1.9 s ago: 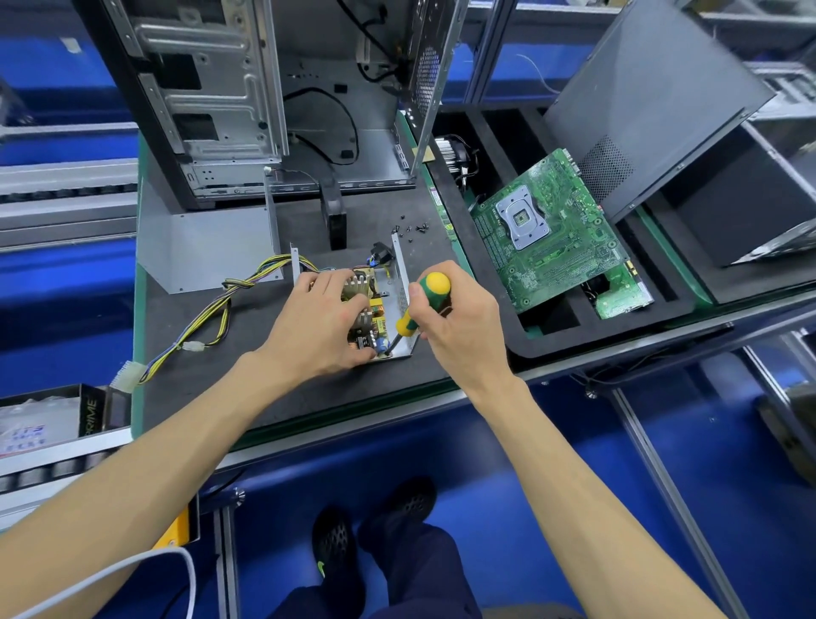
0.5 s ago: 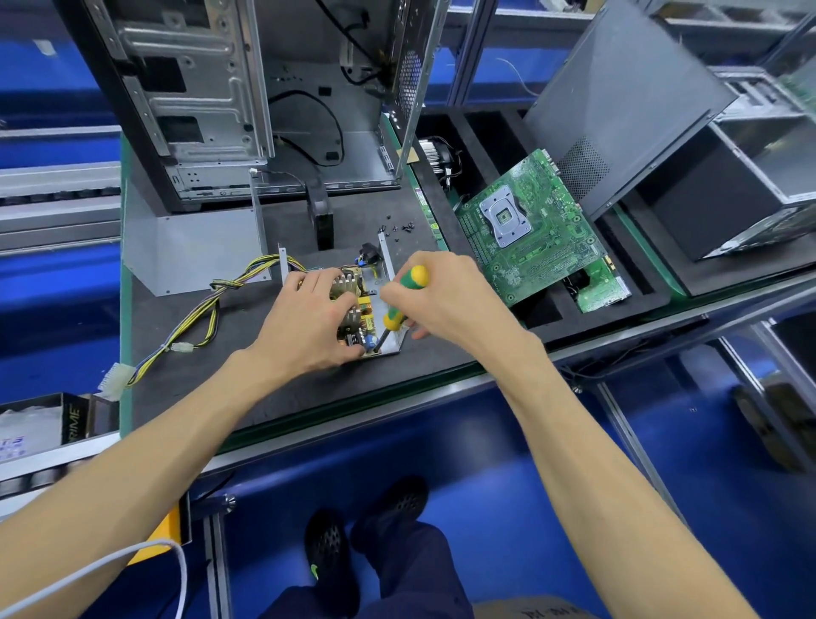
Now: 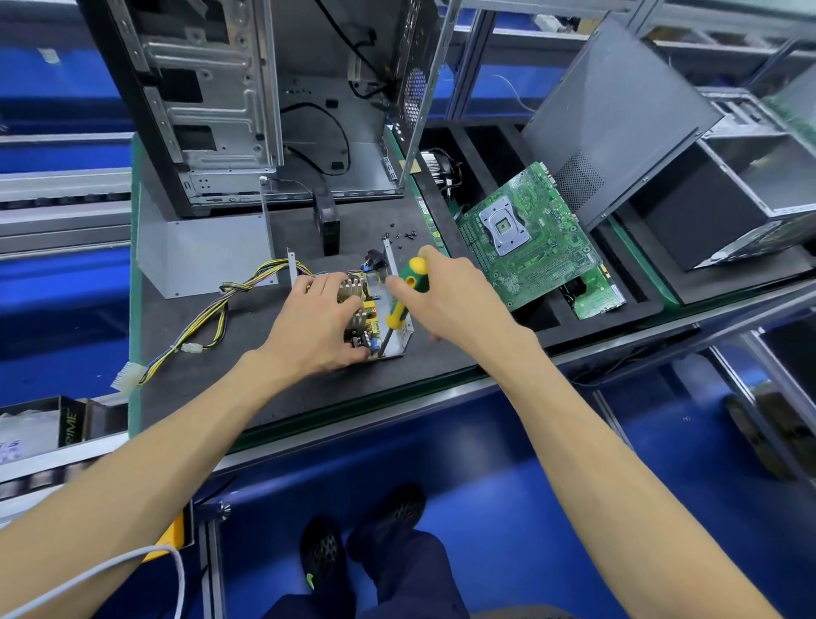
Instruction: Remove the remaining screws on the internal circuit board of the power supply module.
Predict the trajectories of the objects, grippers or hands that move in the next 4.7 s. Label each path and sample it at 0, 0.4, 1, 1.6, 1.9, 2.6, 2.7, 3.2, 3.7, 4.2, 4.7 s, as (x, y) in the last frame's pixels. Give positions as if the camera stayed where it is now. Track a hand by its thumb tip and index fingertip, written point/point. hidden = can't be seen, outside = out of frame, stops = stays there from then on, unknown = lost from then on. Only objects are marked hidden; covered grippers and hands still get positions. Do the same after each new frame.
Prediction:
green and yellow screwdriver: (402, 301) (405, 304) (408, 310) (397, 317) (394, 322) (394, 321) (394, 321) (394, 323) (393, 325) (395, 323) (401, 322)
right hand: (387, 273)/(420, 281) (397, 276)/(423, 278) (402, 290)/(420, 291) (381, 295)/(399, 284) (388, 283)/(393, 265) (370, 290)/(369, 246) (378, 279)/(381, 247) (395, 271)/(398, 253) (389, 282)/(384, 259) (372, 291)/(370, 252) (405, 273)/(405, 252)

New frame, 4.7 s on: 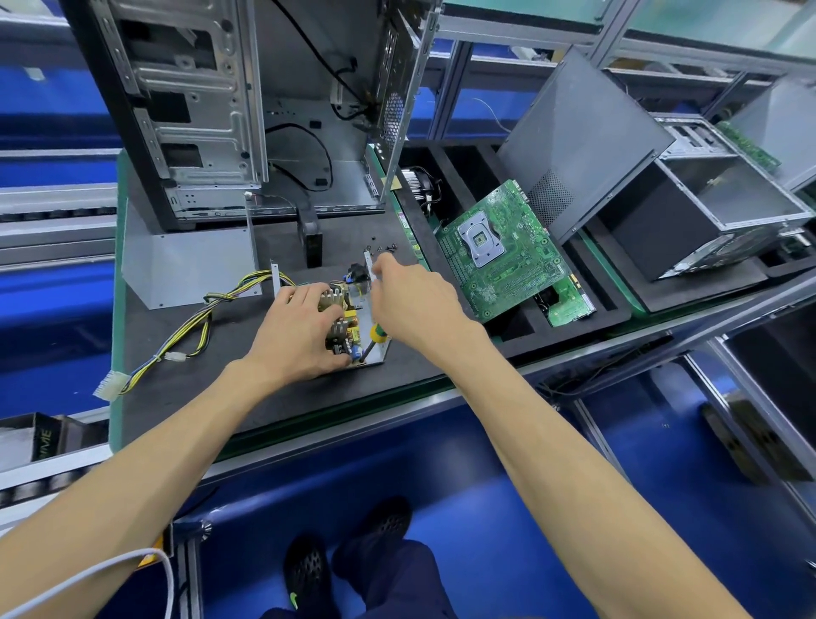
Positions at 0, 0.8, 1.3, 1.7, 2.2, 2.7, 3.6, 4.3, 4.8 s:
right hand: (382, 282)/(383, 263) (367, 294)/(367, 263) (358, 302)/(360, 275) (363, 301)/(369, 266) (379, 289)/(386, 275) (358, 315)/(354, 275) (388, 291)/(395, 281) (365, 290)/(371, 267) (364, 298)/(368, 252)

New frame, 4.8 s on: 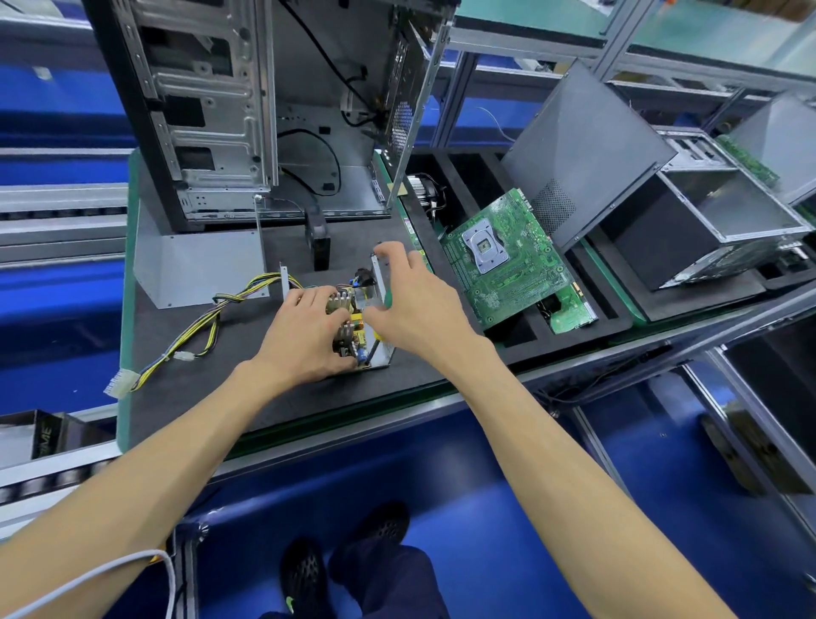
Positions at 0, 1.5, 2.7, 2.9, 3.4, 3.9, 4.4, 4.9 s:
green and yellow screwdriver: (383, 325) (386, 334) (386, 335) (382, 335) (390, 327) (390, 308) (411, 259) (428, 193)
small screw: hidden hidden hidden hidden hidden hidden (368, 320) (362, 247)
left hand: (351, 365)/(334, 329) (352, 365)/(334, 328) (353, 366)/(336, 328) (353, 366)/(334, 328) (354, 364)/(334, 328) (355, 362)/(335, 326) (323, 299)/(345, 287) (366, 248)/(373, 260)
right hand: (373, 301)/(377, 257) (384, 302)/(394, 283) (387, 304)/(386, 279) (374, 301)/(382, 277) (385, 288)/(395, 274) (376, 307)/(384, 282) (407, 247)/(424, 226) (439, 168)/(454, 157)

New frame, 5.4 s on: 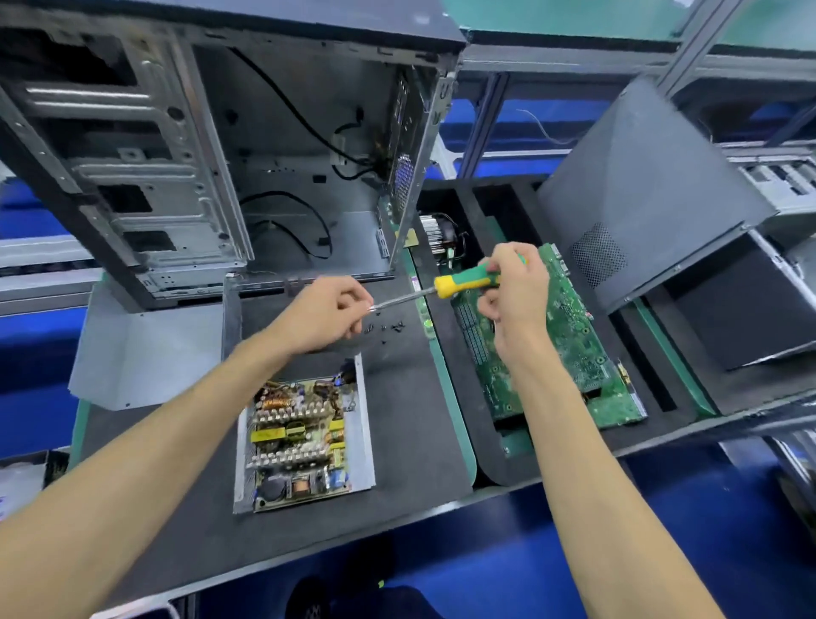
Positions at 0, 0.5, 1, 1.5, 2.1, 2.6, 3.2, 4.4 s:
green and yellow screwdriver: (453, 283) (449, 289) (364, 302) (280, 480) (270, 511) (270, 519) (259, 520) (237, 511)
left hand: (365, 304)/(370, 310) (380, 331)/(364, 335) (303, 332)/(311, 352) (259, 434)/(225, 446) (253, 463)/(259, 483) (251, 464)/(258, 482) (249, 461)/(255, 483) (235, 461)/(257, 484)
right hand: (489, 266)/(496, 261) (477, 276)/(487, 269) (405, 282)/(407, 279) (284, 442)/(290, 426) (261, 509)/(265, 490) (263, 516)/(264, 500) (251, 518)/(251, 507) (211, 504)/(225, 484)

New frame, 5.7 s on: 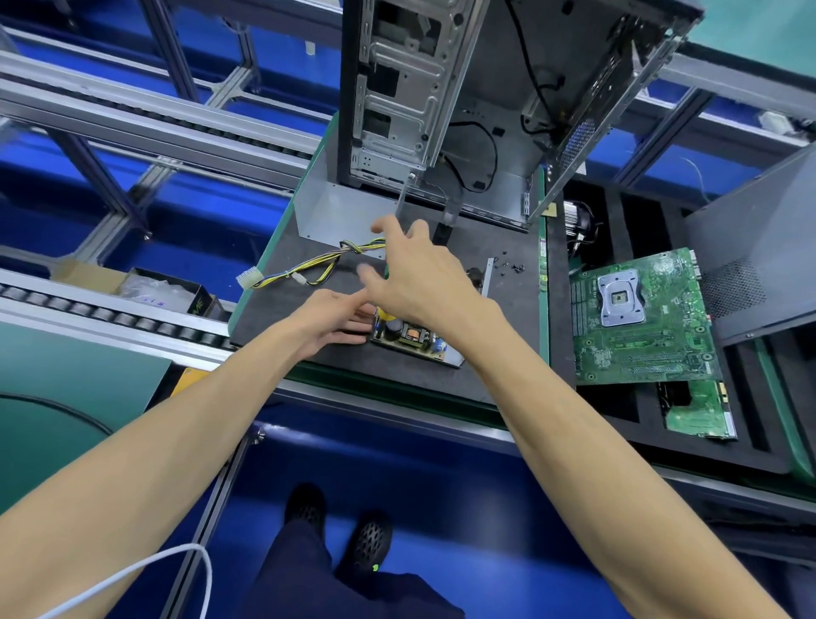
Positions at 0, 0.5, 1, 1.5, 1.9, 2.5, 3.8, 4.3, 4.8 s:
green and yellow screwdriver: (385, 310) (385, 305) (391, 304) (390, 279) (393, 278) (391, 294) (391, 303) (396, 292) (402, 295)
right hand: (368, 263)/(379, 229) (387, 262)/(385, 237) (397, 254)/(403, 235) (377, 273)/(385, 232) (383, 267)/(393, 232) (379, 260)/(386, 224) (390, 268)/(392, 247) (389, 274)/(399, 240) (403, 263)/(401, 244)

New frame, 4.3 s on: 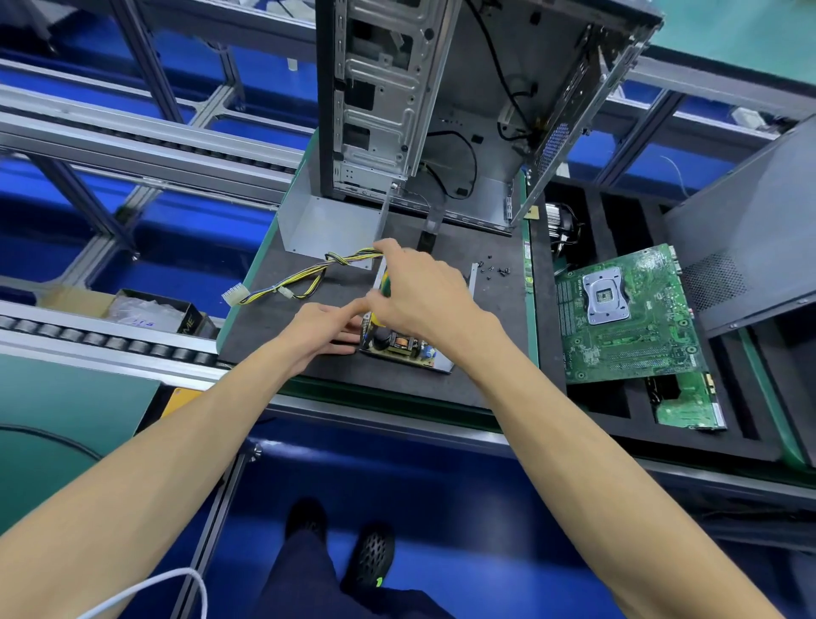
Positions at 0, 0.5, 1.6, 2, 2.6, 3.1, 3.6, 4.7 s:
green and yellow screwdriver: (381, 301) (387, 305) (452, 231) (506, 214) (549, 264) (538, 276) (470, 311) (493, 296)
small screw: hidden hidden (379, 270) (427, 232) hidden hidden hidden hidden
left hand: (373, 300)/(363, 324) (376, 300)/(363, 323) (364, 226)/(385, 258) (430, 228)/(418, 236) (487, 249)/(487, 257) (497, 235)/(488, 239) (450, 228)/(452, 235) (391, 243)/(373, 257)
right hand: (373, 285)/(382, 251) (386, 273)/(384, 254) (481, 186)/(475, 187) (547, 179)/(538, 186) (591, 259)/(586, 260) (570, 266)/(566, 261) (463, 261)/(461, 274) (465, 244)/(459, 261)

